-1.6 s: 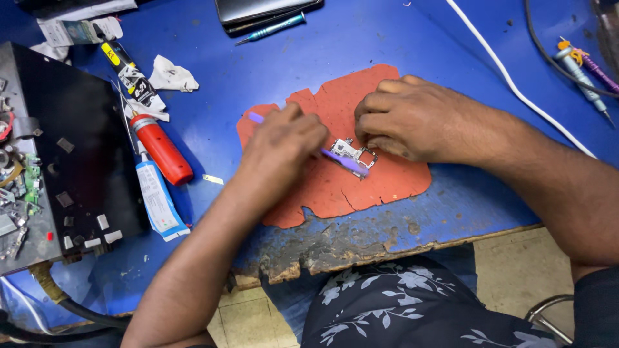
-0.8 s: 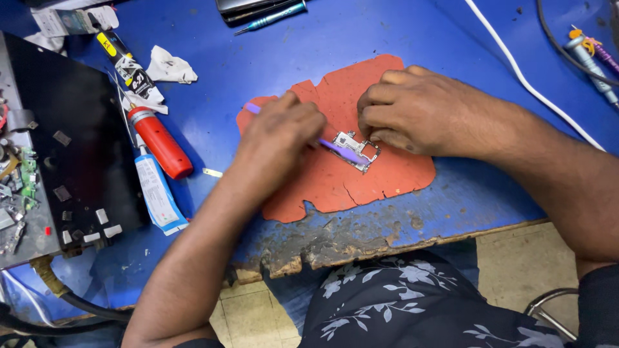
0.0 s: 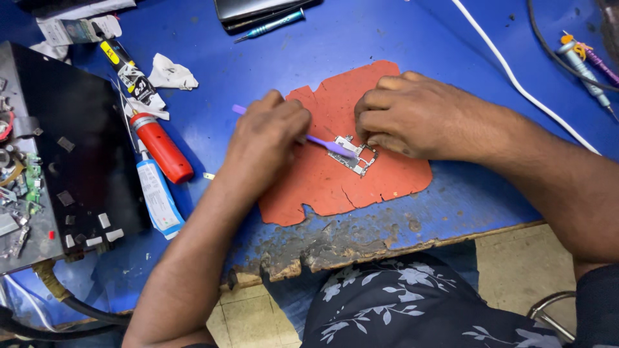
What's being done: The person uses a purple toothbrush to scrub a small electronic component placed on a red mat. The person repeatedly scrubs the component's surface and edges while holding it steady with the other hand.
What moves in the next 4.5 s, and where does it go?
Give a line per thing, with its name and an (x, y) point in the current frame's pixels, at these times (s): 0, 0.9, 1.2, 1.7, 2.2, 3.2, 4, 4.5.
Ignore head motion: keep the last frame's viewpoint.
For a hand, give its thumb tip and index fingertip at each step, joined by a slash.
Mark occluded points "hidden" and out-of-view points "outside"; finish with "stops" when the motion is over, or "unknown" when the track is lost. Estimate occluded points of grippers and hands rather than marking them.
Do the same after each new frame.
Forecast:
right hand: (374, 152)/(366, 142) (374, 149)/(367, 141) (375, 149)/(368, 141) (373, 149)/(366, 141) (374, 149)/(367, 141) (373, 151)/(365, 141) (376, 150)/(349, 131) (374, 152)/(353, 135)

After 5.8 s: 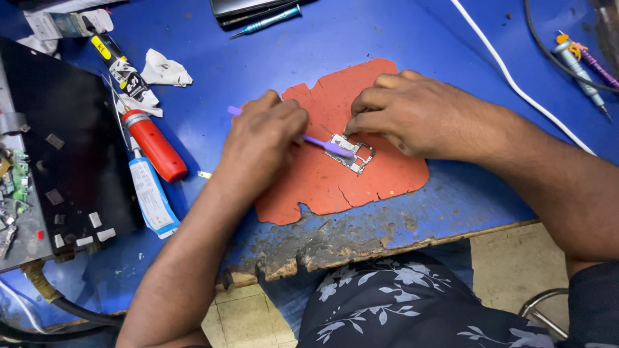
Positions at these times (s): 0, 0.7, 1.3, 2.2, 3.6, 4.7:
purple toothbrush: (291, 132) (303, 139) (287, 129) (303, 138) (295, 134) (292, 132)

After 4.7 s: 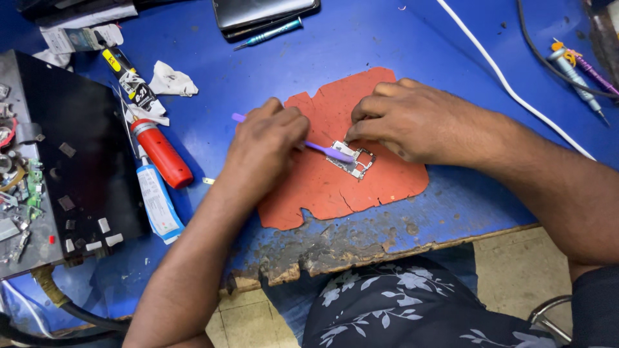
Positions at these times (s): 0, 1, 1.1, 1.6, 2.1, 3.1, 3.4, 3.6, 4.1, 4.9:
purple toothbrush: (294, 139) (293, 137) (308, 149) (290, 137) (308, 149) (306, 147) (301, 142) (293, 140) (305, 146) (294, 140)
left hand: (298, 144)/(299, 142) (299, 147)/(297, 144) (308, 148)/(306, 149) (301, 143)/(301, 137) (312, 146)/(310, 147) (311, 146)/(310, 143) (307, 143)/(309, 139) (304, 143)/(302, 140) (303, 149)/(303, 147) (304, 142)/(304, 138)

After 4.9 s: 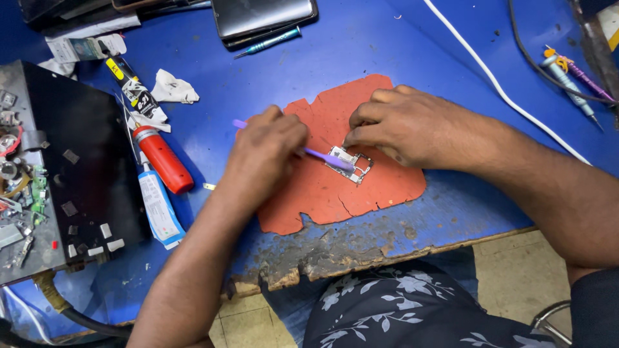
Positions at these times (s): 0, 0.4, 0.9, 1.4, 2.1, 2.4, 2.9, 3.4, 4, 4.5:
purple toothbrush: (294, 146) (294, 146) (309, 157) (287, 141) (296, 144) (289, 142) (355, 158) (427, 69) (378, 101) (362, 125)
small phone circuit board: (349, 164) (349, 164) (348, 164) (349, 165) (350, 163) (350, 165) (349, 170) (350, 166) (332, 144) (328, 143)
left hand: (303, 147)/(303, 144) (307, 149)/(304, 146) (312, 154)/(310, 155) (296, 148)/(293, 144) (301, 146)/(301, 144) (296, 146)/(296, 143) (331, 159)/(317, 133) (349, 186)/(354, 130) (338, 166)/(315, 133) (329, 166)/(319, 132)
right hand: (370, 155)/(349, 147) (371, 153)/(350, 146) (372, 153)/(351, 146) (372, 154)/(349, 146) (377, 152)/(350, 144) (373, 155)/(351, 146) (353, 170)/(337, 152) (426, 77)/(430, 60) (381, 111)/(382, 95) (377, 134)/(362, 123)

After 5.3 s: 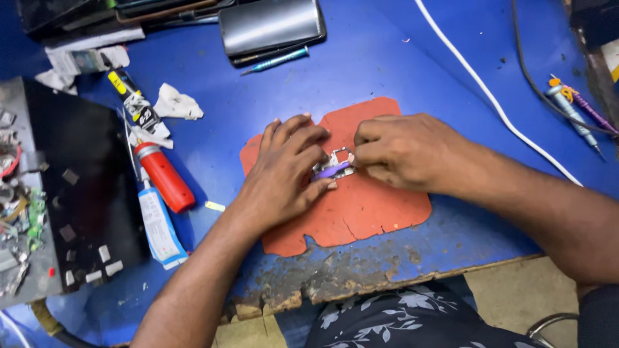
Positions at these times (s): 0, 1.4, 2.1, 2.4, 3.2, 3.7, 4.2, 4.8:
right hand: (372, 167)/(366, 159) (392, 171)/(363, 162) (388, 172)/(364, 164) (384, 176)/(358, 166) (381, 171)/(358, 163) (387, 172)/(360, 162) (386, 168)/(361, 161) (388, 172)/(361, 165)

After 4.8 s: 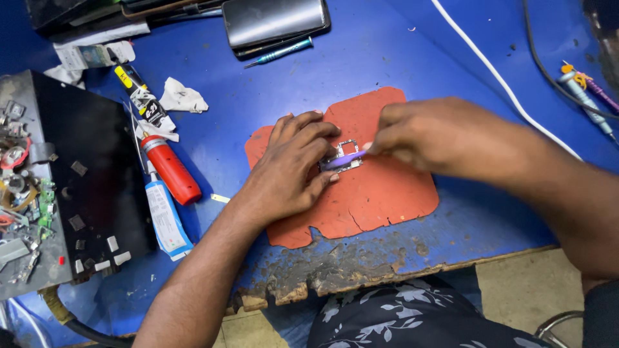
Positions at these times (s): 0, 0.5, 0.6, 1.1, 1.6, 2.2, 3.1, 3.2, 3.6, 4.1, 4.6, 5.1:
purple toothbrush: (377, 148) (366, 152) (363, 155) (380, 143) (366, 156) (363, 157) (365, 151) (364, 155) (375, 149) (369, 151) (383, 146) (362, 157)
left hand: (333, 181)/(329, 158) (335, 182)/(328, 157) (334, 182)/(330, 157) (307, 170)/(326, 157) (312, 159)/(325, 149) stops

